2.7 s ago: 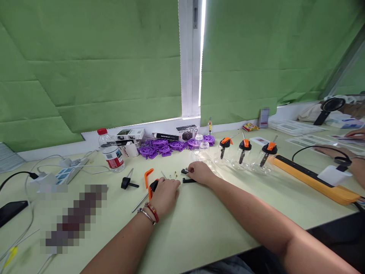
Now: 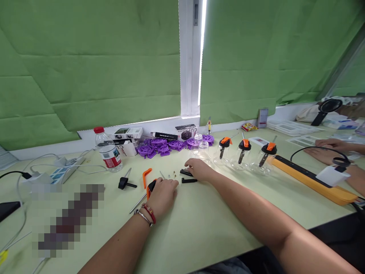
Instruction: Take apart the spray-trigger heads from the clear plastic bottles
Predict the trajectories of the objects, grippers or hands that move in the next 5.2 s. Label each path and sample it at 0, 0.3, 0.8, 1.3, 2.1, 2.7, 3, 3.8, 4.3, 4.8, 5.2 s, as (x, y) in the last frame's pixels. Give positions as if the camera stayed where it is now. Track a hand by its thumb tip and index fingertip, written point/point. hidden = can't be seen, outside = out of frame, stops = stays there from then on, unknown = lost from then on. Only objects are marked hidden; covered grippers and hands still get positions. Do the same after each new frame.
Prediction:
black spray head with metal spout: (152, 185) (152, 185) (152, 185) (150, 185) (159, 188) (159, 189) (158, 189) (132, 166) (151, 170) (125, 173) (112, 174)
orange trigger lever: (148, 192) (148, 192) (148, 192) (145, 199) (139, 206) hidden hidden (129, 177) (153, 172) (148, 177) (141, 180)
black plastic pump tube: (189, 181) (186, 181) (185, 175) (185, 176) stops
thin metal pin: (162, 174) (162, 174) (162, 174) (162, 177) (164, 186) (162, 185) (162, 185) (160, 177) hidden hidden hidden
left hand: (173, 192)/(176, 194) (171, 191)/(174, 194) (151, 169)/(152, 172) (150, 190)/(146, 184) (159, 192)/(158, 185) (159, 194)/(161, 181) (160, 192)/(160, 180) (133, 161)/(136, 162) (161, 170)/(160, 168) unknown
right hand: (188, 169)/(185, 168) (188, 183)/(186, 172) (186, 179)/(185, 172) (163, 179)/(167, 185) (162, 183)/(163, 184) (162, 182)/(162, 186) (164, 180)/(163, 180) (161, 185)/(162, 186) (154, 179)/(154, 185) (152, 178)/(157, 181) (150, 185)/(148, 185)

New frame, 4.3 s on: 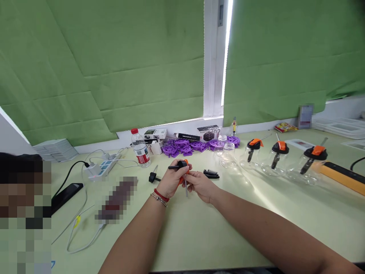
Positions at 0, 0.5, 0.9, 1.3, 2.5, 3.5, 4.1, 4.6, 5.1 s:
black spray head with metal spout: (181, 165) (157, 167) (145, 167) (148, 169) hidden (148, 172) stops
orange trigger lever: (188, 165) (180, 171) (172, 173) (173, 173) (183, 171) (183, 171) hidden hidden hidden
clear plastic bottle: (249, 158) (249, 158) (249, 158) (249, 158) (251, 159) (190, 195) (190, 197) (182, 196) (179, 199)
black spray head with orange trigger: (254, 145) (254, 145) (254, 145) (254, 145) (254, 142) (189, 169) (189, 170) (183, 175) (180, 177)
black plastic pump tube: (250, 156) (250, 156) (250, 156) (250, 156) hidden (187, 191) (186, 192) (179, 193) (178, 194)
right hand: (182, 174)/(181, 180) (178, 173)/(183, 177) (176, 180)/(174, 180) (173, 184)/(173, 181) (247, 147)/(248, 139) (208, 158)/(207, 158) (208, 159)/(213, 168) (205, 163)/(206, 169) (201, 168)/(204, 175)

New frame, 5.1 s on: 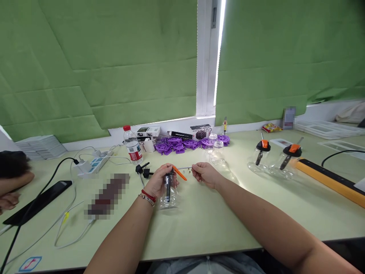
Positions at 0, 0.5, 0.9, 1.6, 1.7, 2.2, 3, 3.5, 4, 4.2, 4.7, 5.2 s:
clear plastic bottle: (168, 194) (167, 194) (167, 194) (164, 188) (164, 188) (166, 189) (186, 182) (183, 175) (185, 174) (186, 173) (203, 158) (233, 144)
black spray head with orange trigger: (170, 173) (169, 172) (169, 172) (160, 168) (161, 168) (162, 167) (167, 173) (163, 171) (166, 173) (165, 172) (156, 169) (164, 171)
black plastic pump tube: (168, 190) (167, 190) (166, 190) (162, 184) (163, 184) (164, 185) (182, 180) (177, 174) (181, 173) (179, 171) (170, 166) (179, 172)
left hand: (172, 167)/(174, 168) (170, 166)/(173, 170) (170, 165)/(173, 169) (160, 161)/(166, 166) (160, 161)/(166, 166) (161, 162)/(167, 167) (169, 161)/(169, 171) (163, 160)/(166, 170) (165, 159)/(169, 170) (164, 159)/(167, 170) (153, 158)/(156, 167) (163, 160)/(164, 169)
right hand: (191, 165)/(193, 171) (190, 168)/(193, 165) (191, 166)/(192, 166) (192, 169)/(188, 169) (192, 169)/(188, 168) (199, 168)/(196, 162) (185, 191)/(183, 174) (190, 191)/(184, 167) (192, 182)/(183, 179) (189, 186)/(184, 170) (208, 165)/(199, 154) (226, 147)/(238, 142)

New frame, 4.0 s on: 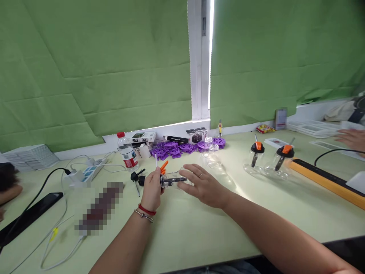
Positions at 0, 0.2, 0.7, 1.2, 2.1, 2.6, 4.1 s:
clear plastic bottle: (180, 181) (181, 180) (197, 164) (228, 147) (226, 154) stops
black spray head with orange trigger: (161, 180) (159, 180) (151, 177) (159, 178) (165, 182) (169, 180) (174, 184)
black plastic pump tube: (177, 180) (175, 178) (166, 173) (176, 178) (180, 180) (183, 185) (185, 185)
left hand: (160, 166)/(164, 177) (158, 166)/(162, 177) (148, 165)/(151, 175) (157, 167)/(159, 176) (166, 170)/(167, 178) (177, 184)/(174, 173) (186, 181)/(175, 174)
right hand: (188, 189)/(178, 187) (185, 194)/(179, 177) (203, 171)/(194, 159) (222, 151)/(233, 145) (186, 187)/(179, 174) (183, 188)/(187, 196) (185, 184)/(184, 177)

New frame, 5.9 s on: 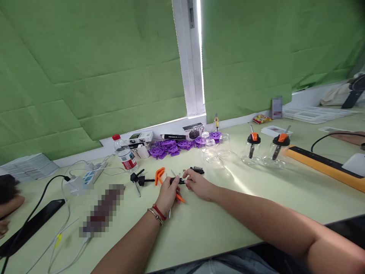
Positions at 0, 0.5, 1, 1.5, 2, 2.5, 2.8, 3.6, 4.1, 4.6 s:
black spray head with orange trigger: (173, 182) (172, 182) (172, 182) (172, 182) (172, 182) (172, 182) (172, 182) (172, 182) (172, 182) (165, 191)
left hand: (180, 175)/(178, 183) (180, 174)/(178, 183) (180, 174)/(177, 183) (180, 174)/(177, 183) (179, 174)/(177, 182) (179, 174)/(177, 183) (178, 174)/(177, 183) (179, 174)/(177, 182) (178, 174)/(177, 182) (174, 177)/(169, 184)

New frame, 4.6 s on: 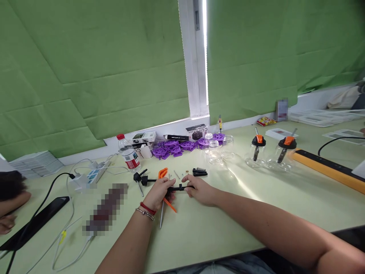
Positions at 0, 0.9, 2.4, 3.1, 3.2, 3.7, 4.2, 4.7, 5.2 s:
black spray head with orange trigger: (168, 191) (164, 192) stops
black plastic pump tube: (184, 187) (189, 184) (193, 178) (191, 180) (191, 180) (191, 181) (191, 181) (191, 178) (194, 179)
left hand: (178, 178)/(172, 184) (174, 180)/(169, 185) (182, 188)/(182, 194) (179, 187)/(183, 191) (181, 185)/(184, 189) (183, 184)/(188, 182) (182, 182)/(187, 181) (179, 182)/(186, 182) (186, 181)/(190, 174)
right hand: (186, 189)/(182, 184) (192, 184)/(190, 183) (194, 180)/(195, 182) (190, 182)/(190, 186) (189, 182)/(188, 185) (189, 183)/(187, 184) (188, 181)/(187, 183) (188, 180)/(189, 181) (198, 173)/(195, 178)

